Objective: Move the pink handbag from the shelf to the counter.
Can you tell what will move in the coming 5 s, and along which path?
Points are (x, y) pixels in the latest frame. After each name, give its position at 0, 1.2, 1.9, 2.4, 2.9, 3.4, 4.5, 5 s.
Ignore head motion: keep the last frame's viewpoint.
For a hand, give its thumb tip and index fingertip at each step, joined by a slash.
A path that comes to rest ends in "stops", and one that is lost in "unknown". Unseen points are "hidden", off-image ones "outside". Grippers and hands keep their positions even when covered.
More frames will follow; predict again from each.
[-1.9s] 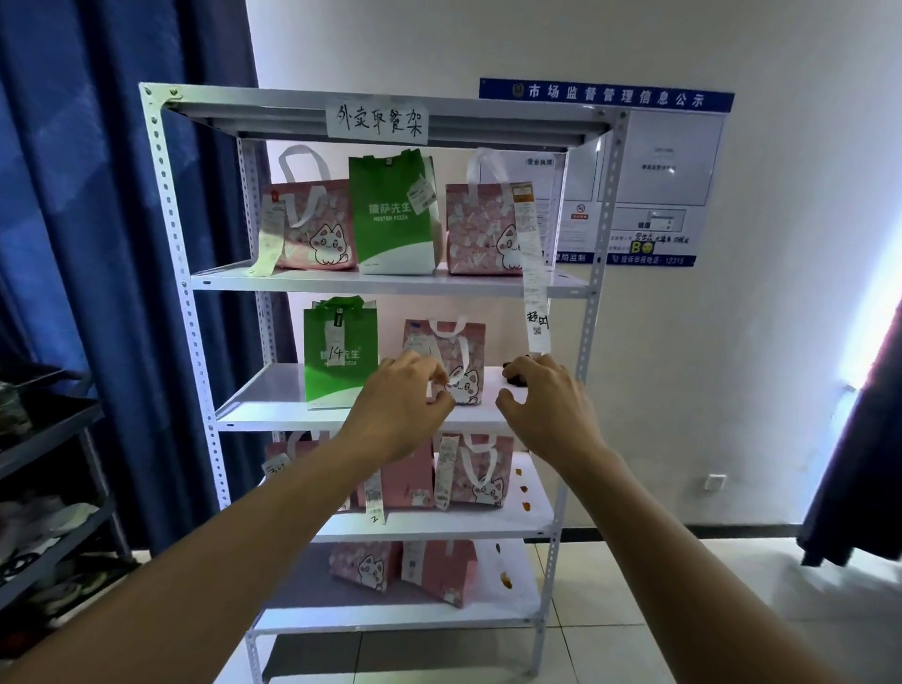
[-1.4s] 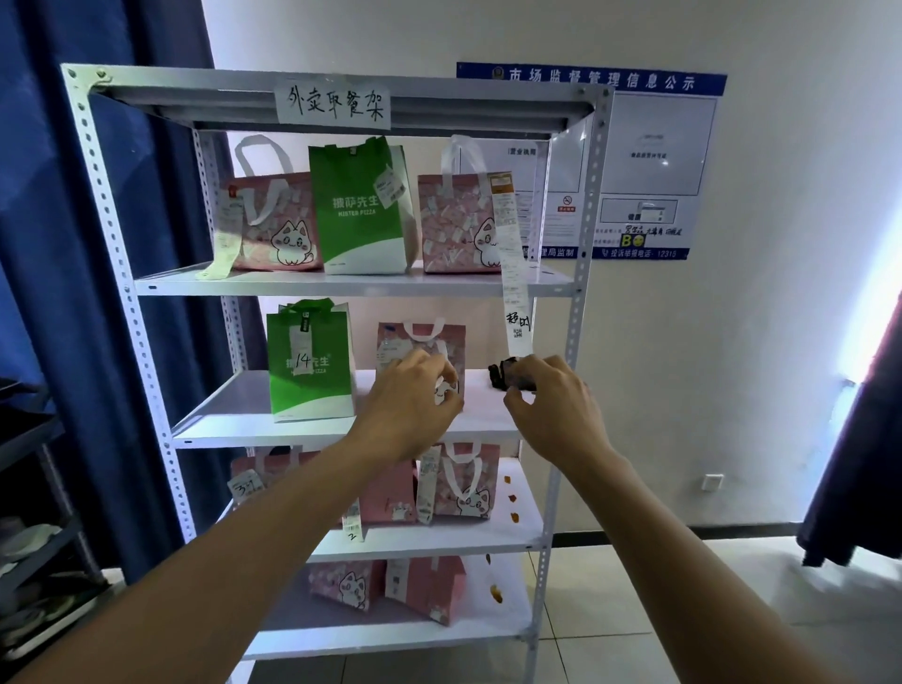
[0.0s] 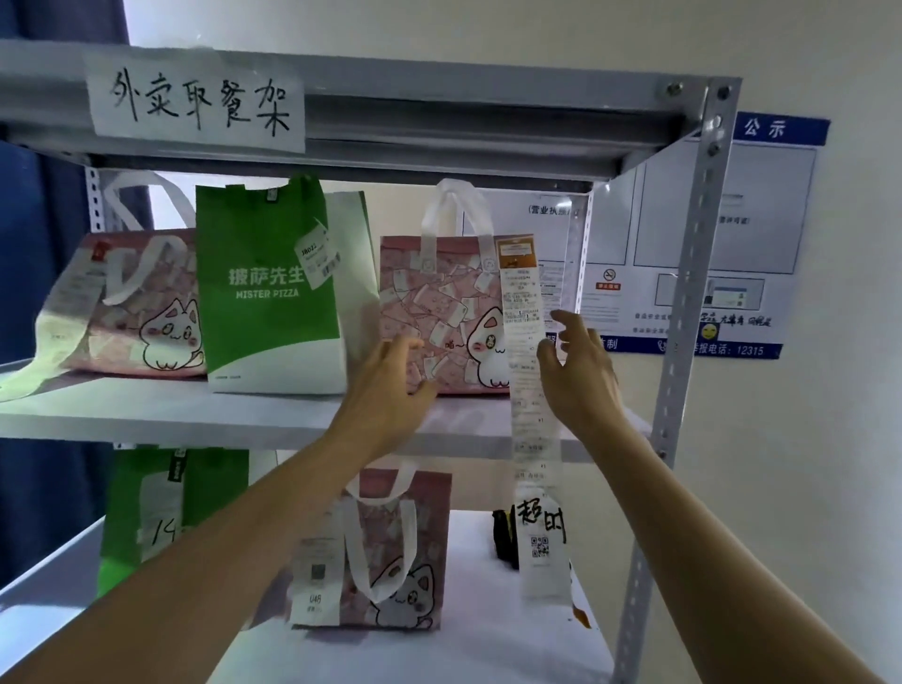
pink cat-print handbag with long receipt: (455, 315) (463, 314) (450, 321) (467, 398) outside hidden hidden hidden
left hand: (434, 380)/(425, 342) (423, 342)/(400, 307) (396, 352)/(382, 314) (371, 455)/(372, 390) outside/(534, 659) outside outside outside
right hand: (541, 340)/(551, 314) (529, 311)/(526, 313) (563, 333)/(552, 316) (654, 466)/(656, 402) outside unknown

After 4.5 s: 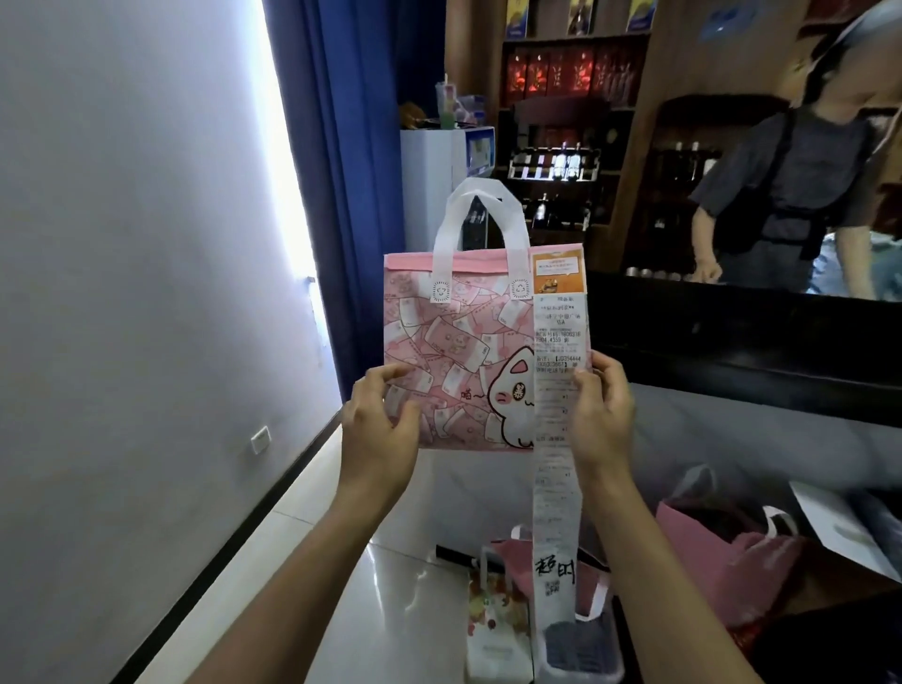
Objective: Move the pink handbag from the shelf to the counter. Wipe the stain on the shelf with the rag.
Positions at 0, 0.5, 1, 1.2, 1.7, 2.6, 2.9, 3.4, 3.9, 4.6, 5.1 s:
pink cat-print handbag with long receipt: (483, 350) (498, 259) (492, 244) (490, 242) (488, 236) (484, 240) (484, 240) (484, 240) hidden hidden hidden
left hand: (410, 388)/(408, 362) (450, 298)/(451, 280) (457, 276)/(461, 262) (457, 273)/(461, 261) (455, 274)/(458, 263) (452, 282)/(460, 281) (434, 297)/(439, 297) (357, 384)/(362, 380) (196, 580)/(202, 569) unknown
right hand: (581, 361)/(571, 350) (573, 279)/(563, 269) (546, 269)/(541, 258) (539, 267)/(534, 257) (540, 264)/(533, 255) (512, 281)/(508, 274) (474, 297)/(469, 288) (385, 369)/(373, 360) (232, 512)/(203, 508) unknown

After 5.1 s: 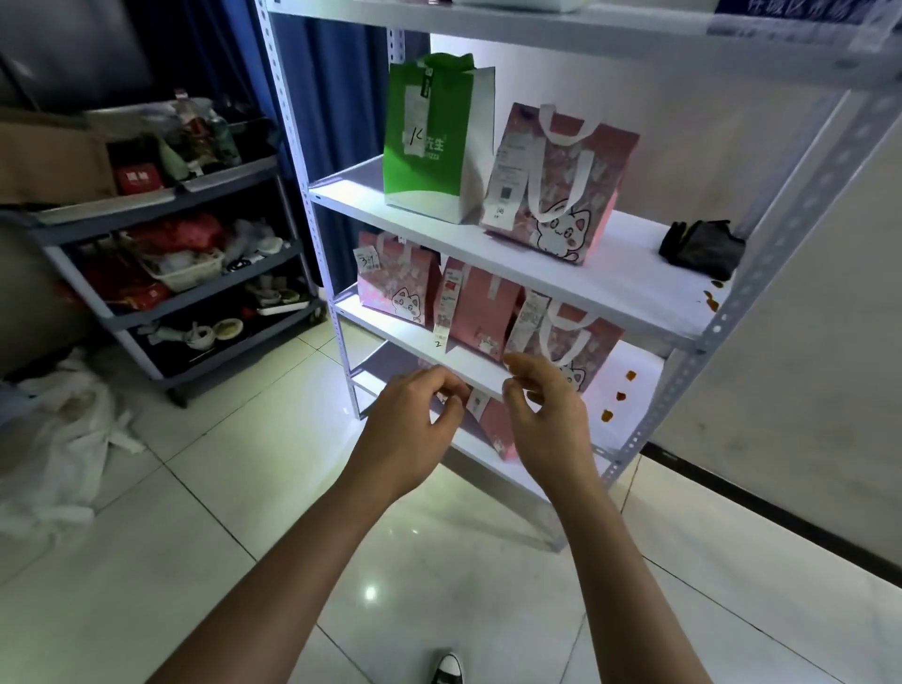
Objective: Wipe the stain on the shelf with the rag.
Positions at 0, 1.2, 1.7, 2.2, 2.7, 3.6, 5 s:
dark gray rag with yellow trim: (703, 248) (703, 248) (703, 248) (703, 248) (703, 248) (688, 255) (757, 209)
left hand: (458, 397)/(467, 391) (533, 241)/(541, 243) (700, 311)/(706, 316) (880, 373)/(885, 377) outside (788, 288)/(783, 281) outside
right hand: (508, 380)/(503, 356) (570, 255)/(572, 240) (738, 335)/(740, 322) outside outside (740, 235)/(725, 217) (825, 194)/(830, 193)

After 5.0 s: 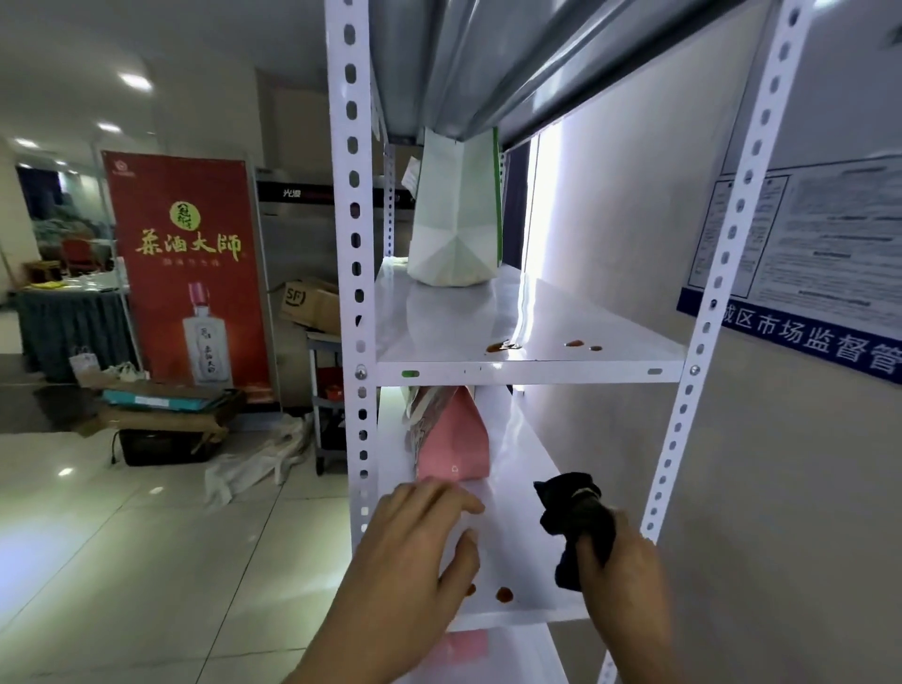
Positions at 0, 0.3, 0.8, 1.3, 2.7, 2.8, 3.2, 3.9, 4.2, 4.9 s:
dark gray rag with yellow trim: (576, 525) (662, 436) (462, 362) (500, 355) (496, 356) (494, 346) (500, 354) (518, 340) (535, 328) (488, 348)
left hand: (475, 531)/(489, 511) (469, 412)/(469, 354) (420, 396)/(433, 375) (431, 387)/(439, 381) (420, 384)/(431, 354) (417, 388)/(429, 353) (422, 381)/(430, 344) (425, 386)/(432, 354) (433, 384)/(438, 354) (425, 378)/(432, 355)
right hand: (589, 534)/(573, 531) (651, 433)/(675, 394) (453, 351)/(458, 330) (503, 327)/(511, 340) (483, 321)/(478, 329) (486, 317)/(488, 332) (501, 335)/(507, 345) (484, 315)/(492, 323) (519, 309)/(537, 318) (488, 324)/(499, 343)

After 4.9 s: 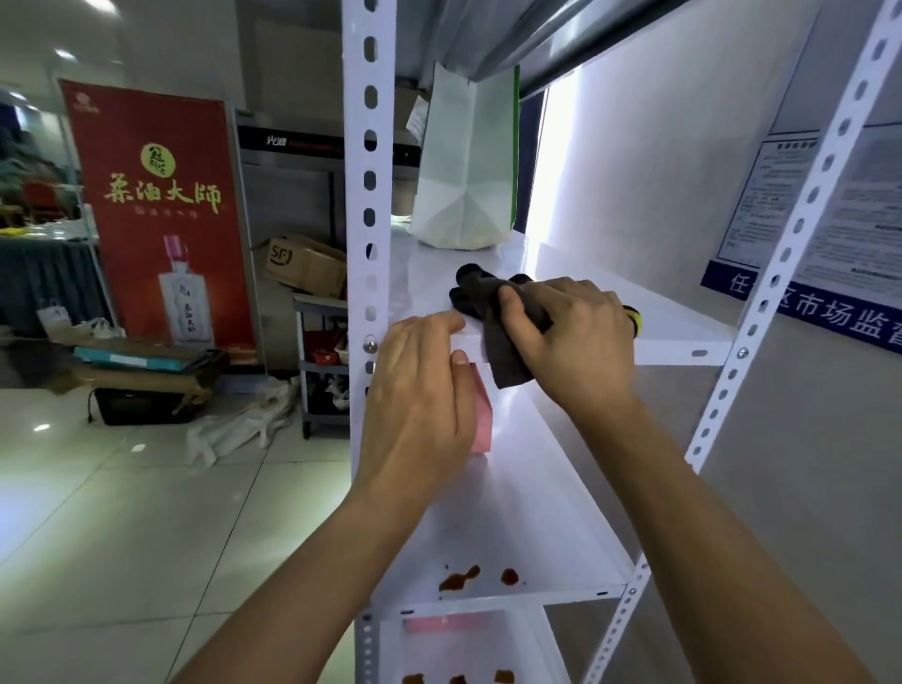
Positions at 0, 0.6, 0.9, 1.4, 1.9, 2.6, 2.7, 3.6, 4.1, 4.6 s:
dark gray rag with yellow trim: (510, 319) (629, 350) (572, 504) (515, 565) (450, 573) (463, 573) (525, 568) (476, 544) (469, 548) (461, 584)
left hand: (447, 353)/(455, 326) (444, 392)/(458, 354) (436, 526)/(452, 479) (398, 663)/(401, 598) (380, 678)/(395, 594) outside/(395, 599) outside/(399, 600) outside/(392, 601) outside/(392, 605) outside/(392, 603)
right hand: (519, 292)/(527, 314) (669, 355)/(654, 378) (602, 491)/(592, 507) (498, 559)/(510, 531) (436, 572)/(446, 548) (463, 571)/(468, 551) (519, 566)/(520, 549) (458, 531)/(464, 509) (454, 536)/(458, 513) (445, 579)/(446, 552)

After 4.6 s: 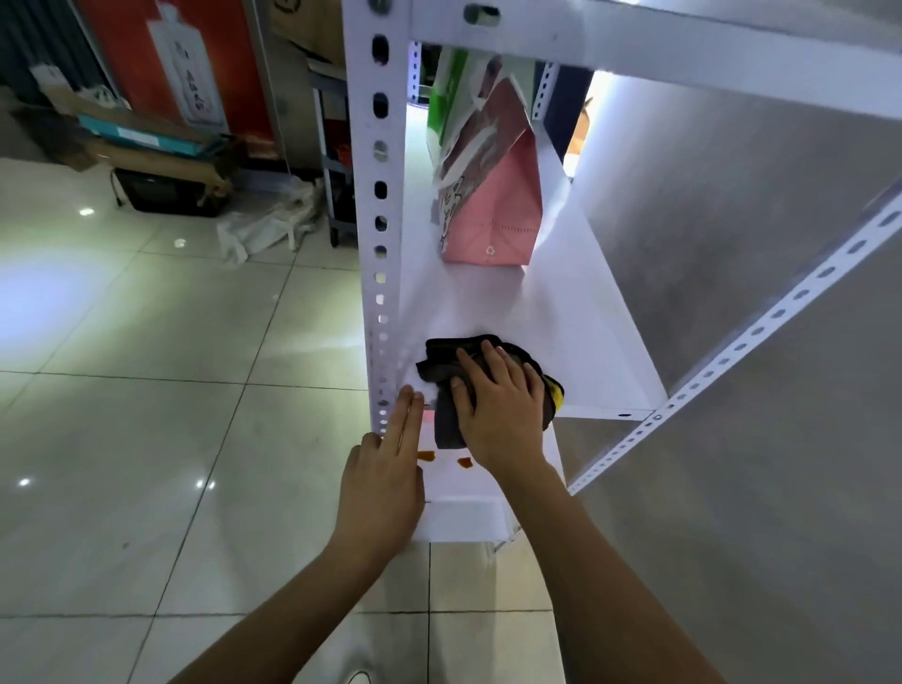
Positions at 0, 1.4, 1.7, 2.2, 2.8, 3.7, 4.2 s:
dark gray rag with yellow trim: (479, 386) (540, 523) (515, 473) (468, 479) (445, 466) (512, 463) (458, 472)
left hand: (407, 461)/(407, 394) (447, 599)/(446, 542) (425, 540)/(416, 490) (405, 542)/(400, 492) (406, 545)/(399, 491) (406, 544)/(399, 492) (407, 538)/(401, 487)
right hand: (464, 380)/(467, 356) (547, 486)/(529, 498) (502, 475)/(507, 453) (458, 498)/(457, 471) (434, 454)/(432, 442) (483, 457)/(501, 436) (449, 464)/(444, 446)

